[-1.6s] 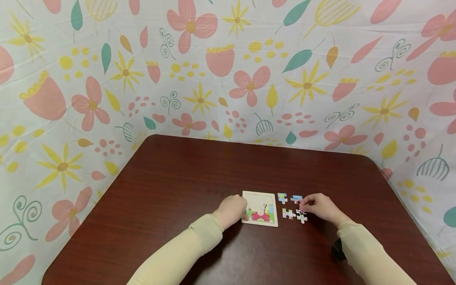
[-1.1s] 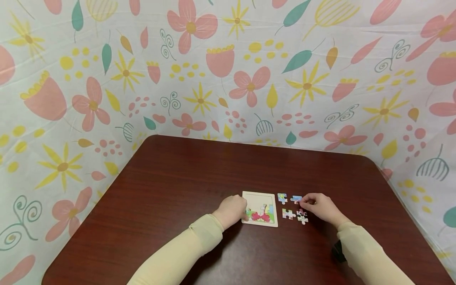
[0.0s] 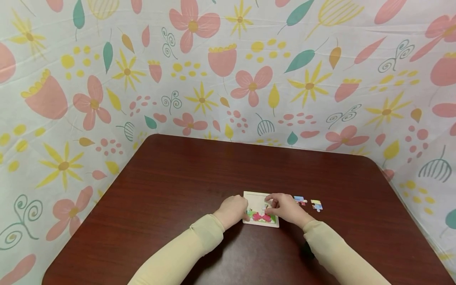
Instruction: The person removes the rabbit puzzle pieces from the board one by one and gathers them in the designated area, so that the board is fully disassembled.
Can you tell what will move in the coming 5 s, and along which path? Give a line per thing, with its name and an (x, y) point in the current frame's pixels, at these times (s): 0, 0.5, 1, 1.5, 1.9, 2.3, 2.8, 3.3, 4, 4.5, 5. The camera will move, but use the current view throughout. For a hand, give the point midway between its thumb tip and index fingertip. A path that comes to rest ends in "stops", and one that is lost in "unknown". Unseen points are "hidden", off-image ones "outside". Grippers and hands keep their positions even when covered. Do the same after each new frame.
left hand: (253, 218) (253, 218) (253, 218) (253, 219) (252, 218) (252, 218) (263, 216) (268, 217) stops
right hand: (272, 207) (273, 210) (273, 209) (274, 207) (275, 205) (275, 205) (275, 205) (274, 205) (274, 205) (275, 204) (280, 203)

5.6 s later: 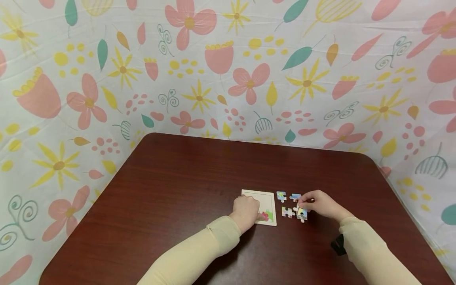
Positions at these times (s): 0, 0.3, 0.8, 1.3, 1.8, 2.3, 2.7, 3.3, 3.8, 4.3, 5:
yellow and blue puzzle piece: (301, 213) (314, 215) (320, 219) stops
left hand: (267, 216) (266, 215) (266, 216) (266, 215) (266, 216) (263, 214) (253, 215) stops
right hand: (305, 205) (317, 209) (324, 213) (314, 208) (276, 206) (262, 209) (258, 211) (256, 212) (256, 212) (257, 206) (259, 205)

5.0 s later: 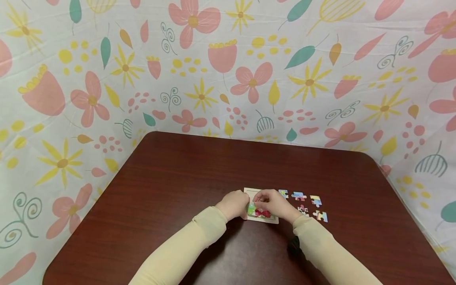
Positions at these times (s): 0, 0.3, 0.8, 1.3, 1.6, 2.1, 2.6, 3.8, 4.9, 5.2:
mostly green corner puzzle piece: (252, 211) (257, 212) (276, 215) (290, 222) (290, 226) stops
right hand: (262, 203) (267, 205) (286, 210) (298, 216) (296, 219) (296, 220) (283, 210) (264, 213) (267, 208) (267, 207)

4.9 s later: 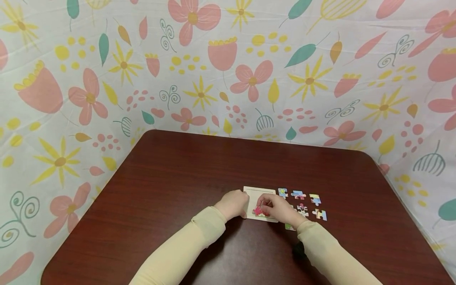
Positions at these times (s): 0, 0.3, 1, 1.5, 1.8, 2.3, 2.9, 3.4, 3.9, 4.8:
red puzzle piece: (259, 211) (260, 210) (279, 213) (297, 219) (305, 225) stops
right hand: (267, 207) (267, 206) (286, 209) (304, 215) (311, 219) (314, 222) (314, 223) (303, 215) (282, 212) (278, 213)

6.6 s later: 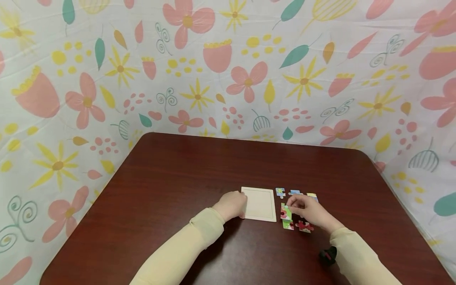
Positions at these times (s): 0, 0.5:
green and red corner puzzle piece: (286, 213) (311, 222)
right hand: (296, 208) (320, 216)

